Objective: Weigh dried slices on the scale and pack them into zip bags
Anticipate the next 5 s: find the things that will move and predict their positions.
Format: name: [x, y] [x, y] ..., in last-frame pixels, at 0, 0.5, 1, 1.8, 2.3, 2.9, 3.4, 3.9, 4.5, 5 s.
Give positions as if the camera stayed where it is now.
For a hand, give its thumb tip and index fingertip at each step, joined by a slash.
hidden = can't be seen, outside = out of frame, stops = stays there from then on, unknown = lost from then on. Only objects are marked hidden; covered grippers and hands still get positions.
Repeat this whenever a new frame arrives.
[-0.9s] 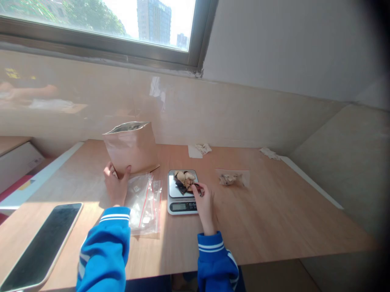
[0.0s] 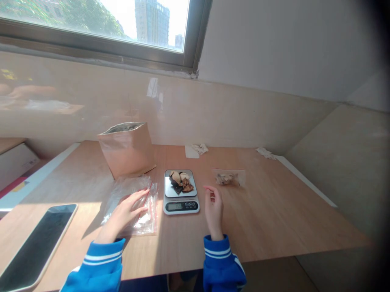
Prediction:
clear zip bag with red seal: [134, 204] [156, 187] [149, 183] [155, 192] [156, 186] [151, 190] [151, 192] stops
brown dried slice: [188, 187] [188, 187] [188, 187] hidden hidden [189, 190] [154, 198] [155, 199] stops
dark dried slices: [177, 187] [177, 187] [177, 187] [177, 187] [177, 187] [177, 187] [177, 187] [177, 188] [176, 180] [159, 204]
left hand: [146, 207]/[149, 191] [155, 200]/[156, 186] [139, 185]/[142, 182] [145, 196]/[143, 186] [151, 193]/[147, 178] [140, 202]/[136, 186] [143, 203]/[137, 187] [141, 207]/[138, 190] unknown
right hand: [208, 190]/[204, 189] [165, 197]/[168, 194] [190, 193]/[188, 187] [173, 185]/[174, 184] [183, 182]/[177, 180] [189, 192]/[190, 188] [170, 182]/[166, 182] [178, 192]/[175, 185] [180, 183]/[176, 179] [176, 181]/[174, 172]

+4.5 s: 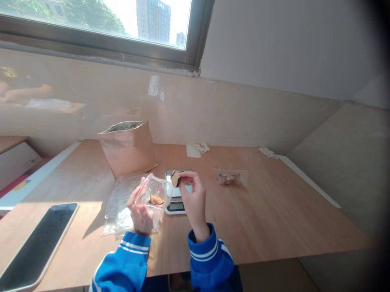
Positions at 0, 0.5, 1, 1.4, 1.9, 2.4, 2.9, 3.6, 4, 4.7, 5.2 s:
clear zip bag with red seal: [152, 194] [152, 194] [151, 194] [147, 194] [143, 194] [150, 191] [165, 197] [176, 204] [177, 205] [182, 204] [183, 204]
pale dried slices: [179, 175] [178, 175] [173, 174] [150, 191] [149, 192] [148, 192] [162, 193] [174, 210] [171, 207] [177, 208] [177, 207]
dark dried slices: [177, 179] [159, 203] [159, 202] hidden hidden hidden hidden hidden hidden hidden hidden
right hand: [181, 182]/[177, 178] [177, 181]/[175, 172] [175, 180]/[173, 169] [157, 185]/[151, 174] [144, 192]/[143, 193] [155, 205]/[169, 184] [186, 192]/[178, 192] [191, 194]/[183, 192] [208, 192]/[194, 195] [210, 191]/[201, 191] [211, 192]/[201, 193]

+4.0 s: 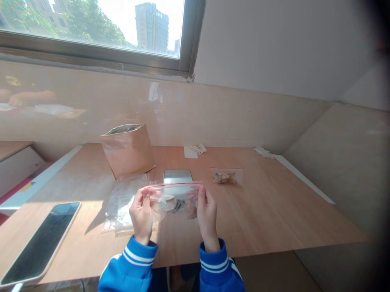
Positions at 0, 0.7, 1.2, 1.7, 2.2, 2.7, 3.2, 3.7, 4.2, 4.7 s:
clear zip bag with red seal: [174, 200] [178, 201] [180, 200] [179, 201] [180, 200] [177, 200] [177, 202] [178, 203] [178, 206] [178, 208]
pale dried slices: [168, 203] [173, 204] [174, 203] [175, 205] [176, 203] [171, 204] [172, 207] [172, 207] [173, 211] [172, 213]
left hand: [148, 190]/[155, 191] [158, 190]/[162, 190] [158, 194]/[159, 192] [158, 194]/[160, 192] [158, 196]/[158, 194] [158, 195]/[157, 193] [158, 196]/[155, 194] [162, 198]/[161, 194] [161, 200]/[160, 198] [166, 202]/[165, 198]
right hand: [202, 188]/[189, 192] [204, 187]/[197, 189] [205, 188]/[197, 190] [202, 189]/[195, 189] [203, 189]/[199, 189] [198, 190]/[194, 189] [198, 192]/[197, 191] [195, 193]/[190, 187] [194, 194]/[192, 193] [197, 196]/[185, 194]

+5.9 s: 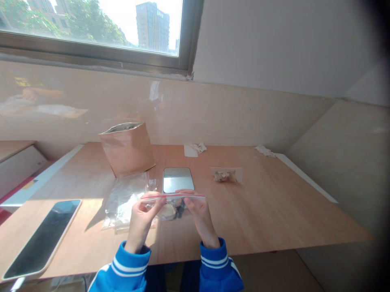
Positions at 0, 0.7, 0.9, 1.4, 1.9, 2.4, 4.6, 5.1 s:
kraft paper pouch with red label: [127, 149] [127, 149] [127, 149] [127, 149] [127, 149] [127, 149] [145, 180] [145, 181]
clear zip bag with red seal: [173, 207] [174, 208] [172, 208] [172, 209] [172, 208] [175, 211] [229, 185] [229, 185]
pale dried slices: [168, 211] [171, 211] [170, 212] [169, 213] [170, 212] [166, 216] [226, 185] [226, 185]
left hand: [165, 199]/[163, 197] [169, 203]/[169, 201] [169, 202]/[169, 199] [169, 201]/[167, 201] [171, 200]/[169, 202] [157, 190]/[170, 201] [125, 181]/[125, 171] [124, 180]/[126, 171]
right hand: [185, 198]/[178, 195] [182, 198]/[179, 197] [178, 199]/[174, 197] [175, 199]/[175, 201] [174, 197]/[172, 199] [199, 192]/[180, 207] [144, 185]/[139, 175] unknown

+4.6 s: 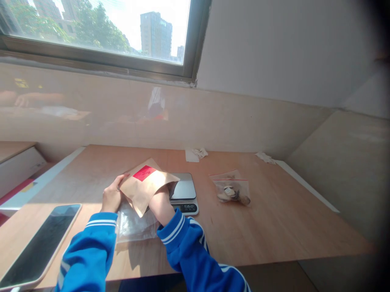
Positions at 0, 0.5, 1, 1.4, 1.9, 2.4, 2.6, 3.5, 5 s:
kraft paper pouch with red label: [147, 185] [147, 186] [145, 185] [145, 183] [143, 177] [142, 172] [143, 171] [143, 171] [146, 188]
tan dried slices with dark rind: hidden hidden hidden [159, 191] [175, 182] [180, 182] stops

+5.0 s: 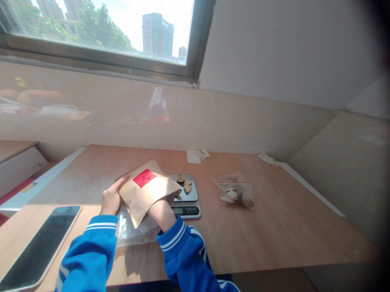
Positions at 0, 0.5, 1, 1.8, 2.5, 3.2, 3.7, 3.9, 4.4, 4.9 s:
kraft paper pouch with red label: [147, 189] [144, 187] [144, 182] [142, 175] [142, 172] [141, 171] [136, 162] [133, 157] [130, 155] [130, 154]
dark dried slices: hidden hidden [149, 196] [184, 189] [192, 189] [192, 189] [192, 189] [192, 189] [189, 188] [194, 191]
small dark brown dried slice: hidden hidden hidden hidden [202, 186] [205, 194] [207, 195] [207, 195] [211, 195] [211, 195]
left hand: [125, 187]/[128, 176] [124, 187]/[127, 176] [124, 187]/[126, 176] [120, 190]/[123, 178] [119, 187]/[123, 178] [119, 187]/[124, 178] [126, 181]/[120, 177] [127, 180]/[120, 177] [129, 180]/[119, 178] [130, 180]/[119, 178]

